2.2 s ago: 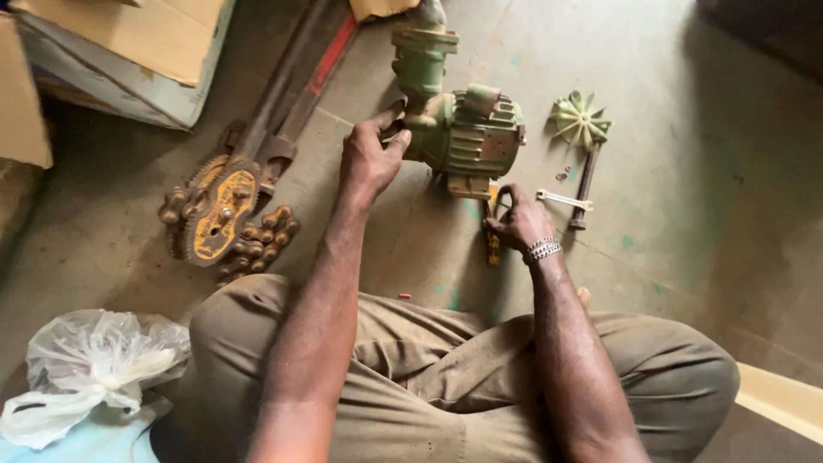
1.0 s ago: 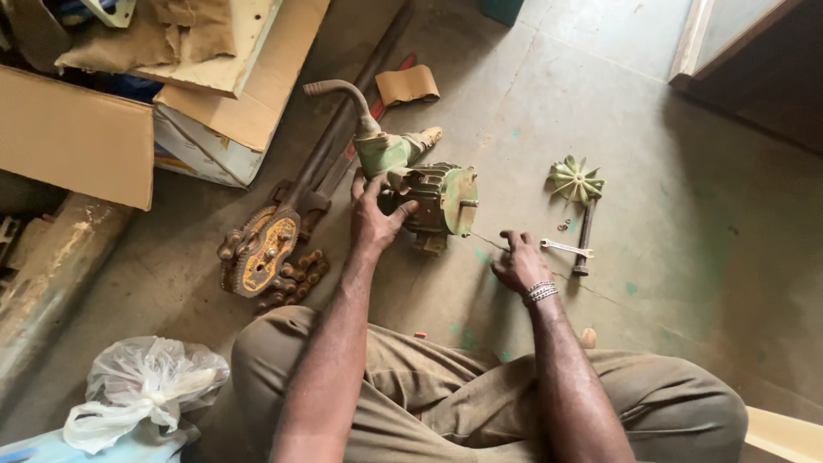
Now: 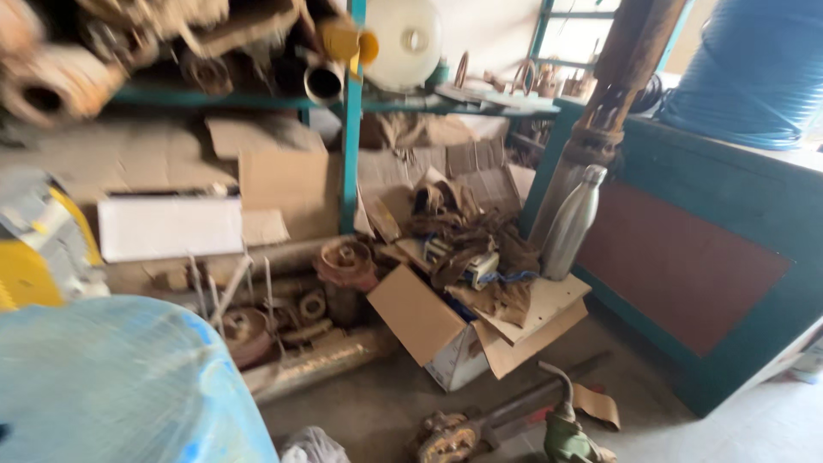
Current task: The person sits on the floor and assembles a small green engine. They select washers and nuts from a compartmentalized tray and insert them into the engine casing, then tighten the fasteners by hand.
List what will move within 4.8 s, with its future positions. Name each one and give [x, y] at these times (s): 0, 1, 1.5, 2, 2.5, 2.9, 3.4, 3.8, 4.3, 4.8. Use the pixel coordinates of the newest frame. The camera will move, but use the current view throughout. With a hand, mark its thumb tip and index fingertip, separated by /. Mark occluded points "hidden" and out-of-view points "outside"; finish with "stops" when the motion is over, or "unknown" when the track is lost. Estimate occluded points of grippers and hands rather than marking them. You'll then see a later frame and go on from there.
green pump motor: [572, 440] [572, 440] [572, 440] [572, 440] [572, 440] outside outside outside outside outside
left hand: [396, 454]/[383, 419] [388, 284]/[370, 269] [370, 297]/[348, 281] [381, 436]/[355, 408] outside/[396, 454] outside outside/[527, 460] outside/[522, 461] stops
right hand: [611, 404]/[638, 381] outside [478, 12]/outside [668, 281]/[677, 266] outside outside outside outside outside outside

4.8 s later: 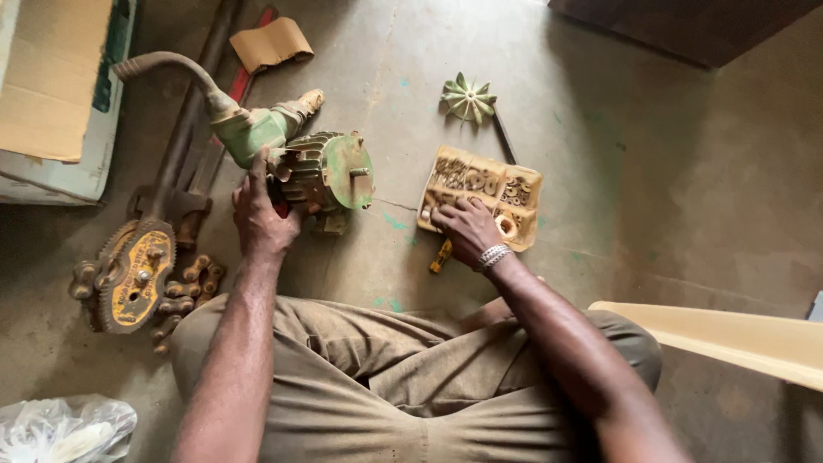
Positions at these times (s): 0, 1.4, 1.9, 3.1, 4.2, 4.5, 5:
green pump motor: [306, 167] [338, 189] [338, 189] [302, 170] [333, 163] [331, 163] [332, 153]
compartment tray of washers and nuts: [481, 197] [430, 201] [459, 194] [455, 227] [458, 225] [451, 227] [451, 215]
yellow-handled tool: [441, 256] [524, 228] [576, 253] stops
left hand: [306, 203]/[261, 149] [540, 299]/[530, 286] [428, 292]/[448, 274] [306, 197]/[262, 148] [360, 199]/[301, 153] [344, 194]/[303, 172] [427, 268]/[428, 230]
right hand: [453, 235]/[438, 220] [470, 230]/[461, 236] [448, 262]/[438, 250] [504, 253]/[489, 257] [508, 256]/[486, 250] [494, 235]/[486, 223] [499, 240]/[499, 236]

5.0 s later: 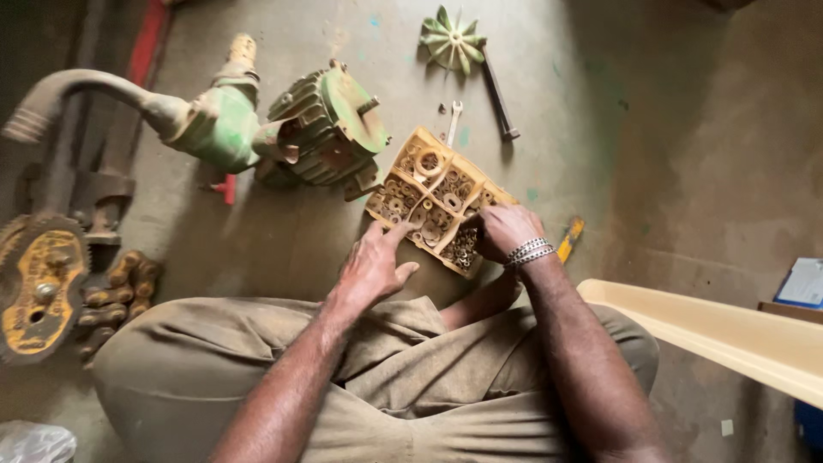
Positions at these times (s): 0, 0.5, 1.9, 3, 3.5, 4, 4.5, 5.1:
compartment tray of washers and nuts: [437, 199] [445, 171] [449, 183] stops
small metal nut: hidden hidden hidden [443, 189] [357, 143] [350, 143] hidden hidden
left hand: [414, 269]/[415, 223] [415, 240]/[411, 196] [300, 160]/[300, 147] [305, 159]/[268, 125] [319, 161]/[275, 124] [324, 163]/[277, 124] stops
right hand: [488, 227]/[486, 221] [471, 219]/[467, 216] [452, 220]/[461, 225] [448, 189]/[448, 182] [361, 146]/[357, 132] [364, 143]/[355, 131] [442, 188]/[440, 189] [481, 224]/[472, 223]

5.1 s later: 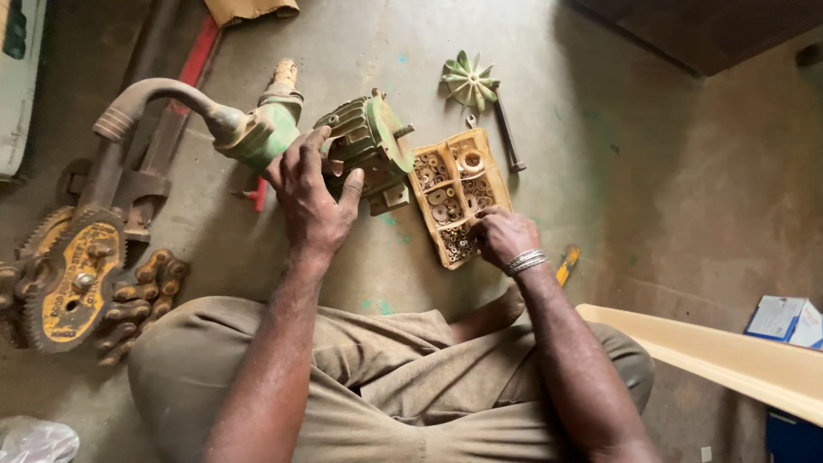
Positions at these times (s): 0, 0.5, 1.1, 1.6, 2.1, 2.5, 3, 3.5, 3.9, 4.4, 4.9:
green pump motor: [337, 144] [341, 140] [348, 138] [344, 139] [326, 148] [320, 147] [322, 143] [337, 137] stops
small metal nut: hidden hidden hidden [462, 230] [401, 149] [394, 149] hidden hidden hidden hidden hidden
right hand: [487, 238]/[478, 237] [473, 238]/[463, 236] [472, 234]/[468, 234] [464, 232]/[465, 227] [406, 150]/[403, 137] [398, 151]/[395, 140] [459, 207]/[450, 206] [465, 243]/[455, 240] [464, 240]/[463, 234] [475, 244]/[473, 244] [467, 240]/[473, 243]

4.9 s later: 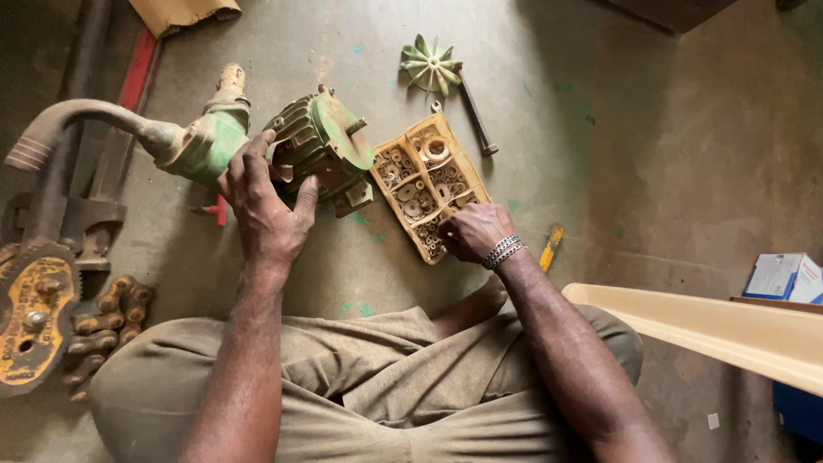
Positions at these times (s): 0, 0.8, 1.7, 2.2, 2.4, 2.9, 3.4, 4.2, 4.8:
green pump motor: [293, 145] [295, 145] [264, 150] stops
right hand: [445, 234]/[452, 237] [430, 231]/[430, 230] [354, 147]/[350, 133] [353, 149]/[348, 139] [353, 150]/[347, 137] [350, 143]/[345, 135] [349, 144]/[346, 135] [364, 103]/[378, 148] [364, 117]/[365, 148]

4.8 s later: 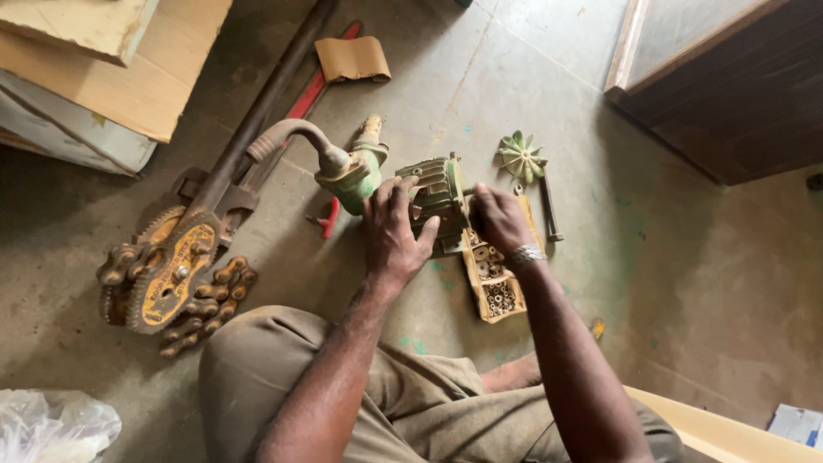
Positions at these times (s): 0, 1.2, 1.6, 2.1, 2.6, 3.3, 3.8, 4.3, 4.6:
green pump motor: [406, 190] [426, 190] [426, 191] [426, 192] [424, 194] [419, 194] stops
left hand: [435, 219]/[414, 178] [431, 210]/[404, 179] [434, 212]/[404, 182] [433, 213]/[404, 182] [432, 215]/[407, 180] [425, 220]/[406, 180] [423, 225]/[405, 179] stops
right hand: [477, 184]/[468, 207] [497, 292]/[502, 305] [504, 297]/[506, 303] [517, 298]/[513, 301] [511, 300]/[514, 300] [505, 295]/[513, 304] [497, 300]/[499, 305] [489, 308]/[496, 308] [532, 277]/[526, 275]

